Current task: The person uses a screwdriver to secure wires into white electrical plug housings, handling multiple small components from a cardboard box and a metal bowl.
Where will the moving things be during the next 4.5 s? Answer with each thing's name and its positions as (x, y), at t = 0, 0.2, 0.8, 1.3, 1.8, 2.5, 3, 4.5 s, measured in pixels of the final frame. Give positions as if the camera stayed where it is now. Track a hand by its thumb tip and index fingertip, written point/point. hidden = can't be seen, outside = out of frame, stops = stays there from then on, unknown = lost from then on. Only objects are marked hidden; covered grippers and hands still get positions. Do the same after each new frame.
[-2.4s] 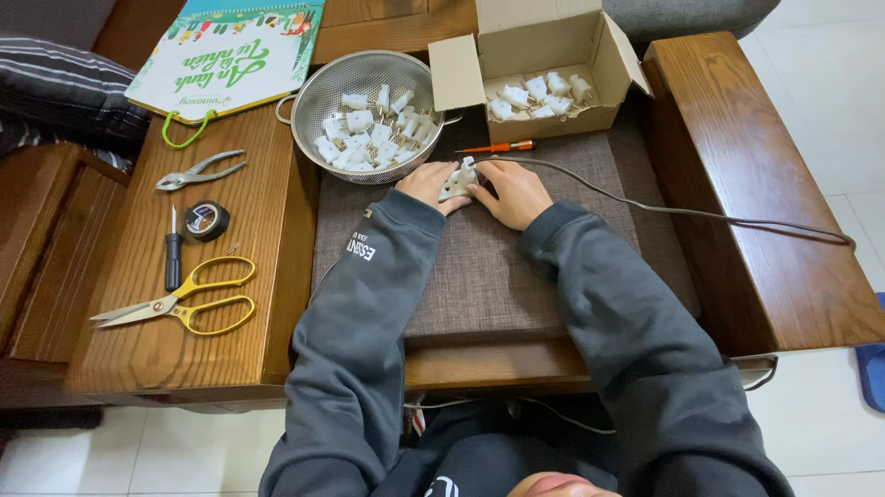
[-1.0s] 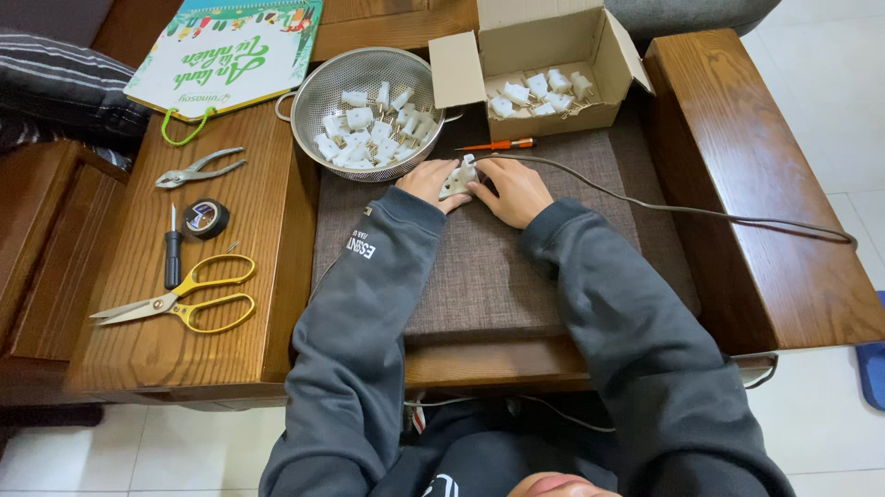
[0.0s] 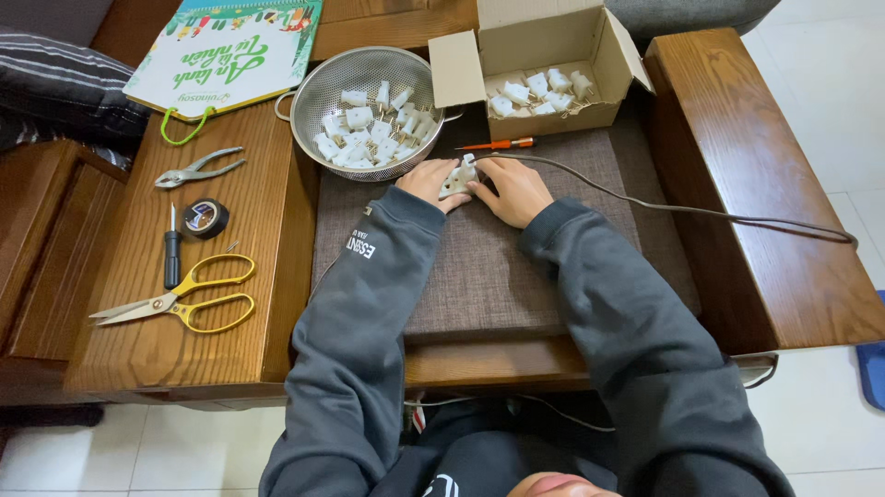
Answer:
white plug with brown cord: (467, 166) (468, 166) (468, 165) (467, 164) (482, 139) (482, 157) (459, 146) (474, 161)
left hand: (466, 198)/(457, 160) (465, 199)/(457, 160) (465, 199)/(457, 160) (462, 198)/(456, 161) (467, 198)/(456, 168) (471, 175)/(475, 144) (452, 150)/(456, 135) (468, 157)/(468, 138)
right hand: (471, 183)/(477, 168) (471, 183)/(477, 168) (472, 183)/(476, 169) (465, 181)/(472, 164) (477, 155)/(476, 142) (478, 165)/(479, 145) (470, 182)/(468, 172) (493, 160)/(496, 155)

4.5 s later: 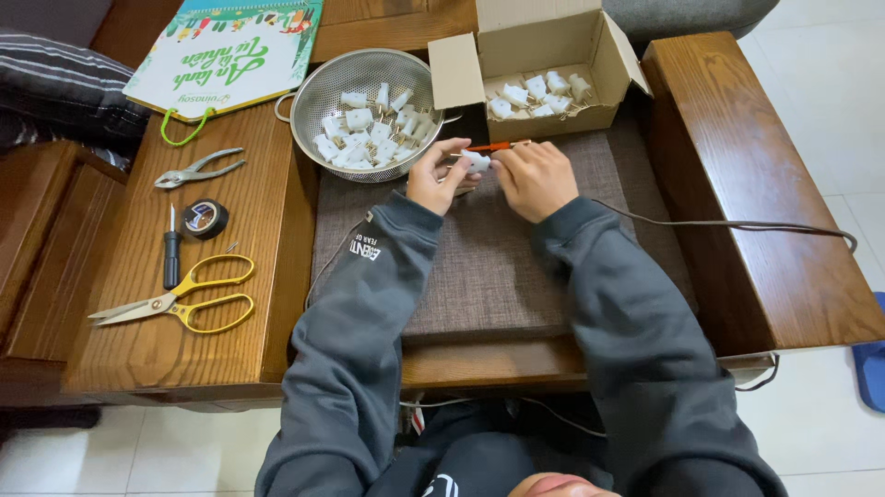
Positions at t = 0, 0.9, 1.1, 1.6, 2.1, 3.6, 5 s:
white plug with brown cord: (474, 163) (451, 138) (452, 140) (434, 134) (439, 140) (453, 147) (436, 141)
orange screwdriver: (495, 146) (495, 146) (495, 146) (495, 146) (495, 146) (512, 127) (473, 156)
left hand: (468, 158)/(469, 140) (456, 144)/(441, 122) (447, 140)/(454, 133) (423, 132)/(437, 114) (453, 146)/(442, 117) (452, 148)/(441, 133) (449, 148)/(436, 118)
right hand: (494, 162)/(496, 157) (504, 179)/(507, 176) (503, 186)/(508, 182) (601, 204)/(604, 185) (561, 262)/(568, 250) (526, 144)/(520, 132) (492, 181)/(487, 167)

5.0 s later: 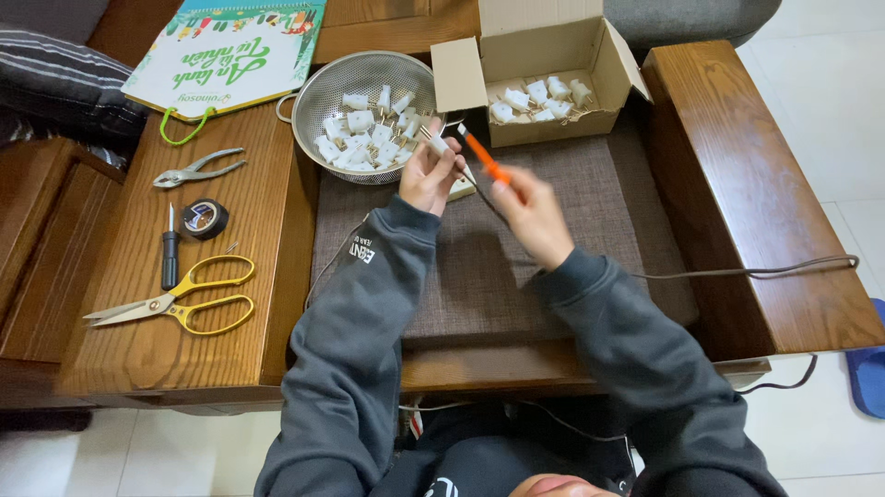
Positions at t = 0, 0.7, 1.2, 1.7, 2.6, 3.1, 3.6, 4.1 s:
orange screwdriver: (485, 157) (536, 135) (535, 137) (533, 144) stops
left hand: (451, 150)/(438, 120) (458, 153)/(456, 131) (458, 153)/(445, 122) stops
right hand: (494, 184)/(489, 170) (538, 142)/(543, 129) (545, 141)/(556, 135) (549, 144)/(552, 140) stops

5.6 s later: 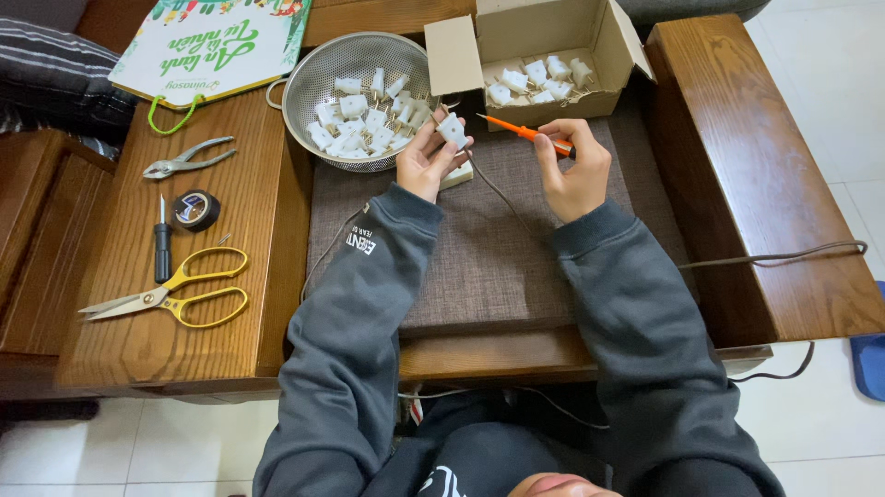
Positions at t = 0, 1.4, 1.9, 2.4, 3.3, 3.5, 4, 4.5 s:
white plug with brown cord: (451, 131) (453, 130) (453, 131) (453, 131) (457, 131) (463, 135) (472, 146) (476, 151)
cream power strip: (456, 174) (456, 174) (456, 174) (456, 174) (456, 174) (456, 174) (456, 174) (427, 174)
orange screwdriver: (526, 133) (525, 132) (525, 132) (524, 133) (520, 143) (518, 144) (528, 149) (530, 153)
left hand: (458, 142)/(443, 110) (459, 142)/(444, 110) (458, 143)/(444, 110) (460, 144)/(444, 111) (462, 143)/(446, 109) (466, 147)/(452, 111) (475, 156)/(461, 120) (485, 161)/(471, 129)
right hand: (540, 132)/(543, 129) (539, 133)/(542, 129) (540, 133)/(543, 129) (540, 134)/(543, 131) (533, 141)/(538, 141) (531, 140)/(535, 139) (548, 134)/(546, 146) (542, 146)/(547, 154)

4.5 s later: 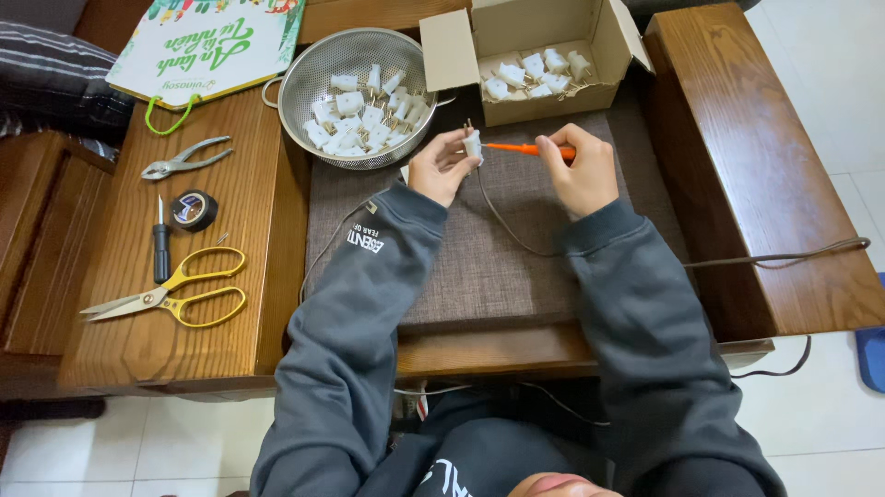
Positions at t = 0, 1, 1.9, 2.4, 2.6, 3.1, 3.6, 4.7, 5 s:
white plug with brown cord: (473, 146) (488, 159) (473, 138) stops
left hand: (482, 156)/(467, 124) (496, 170)/(487, 143) (476, 147)/(465, 119) stops
right hand: (538, 141)/(544, 149) (551, 150)/(554, 161) (529, 160)/(531, 147) (535, 152)/(532, 142) stops

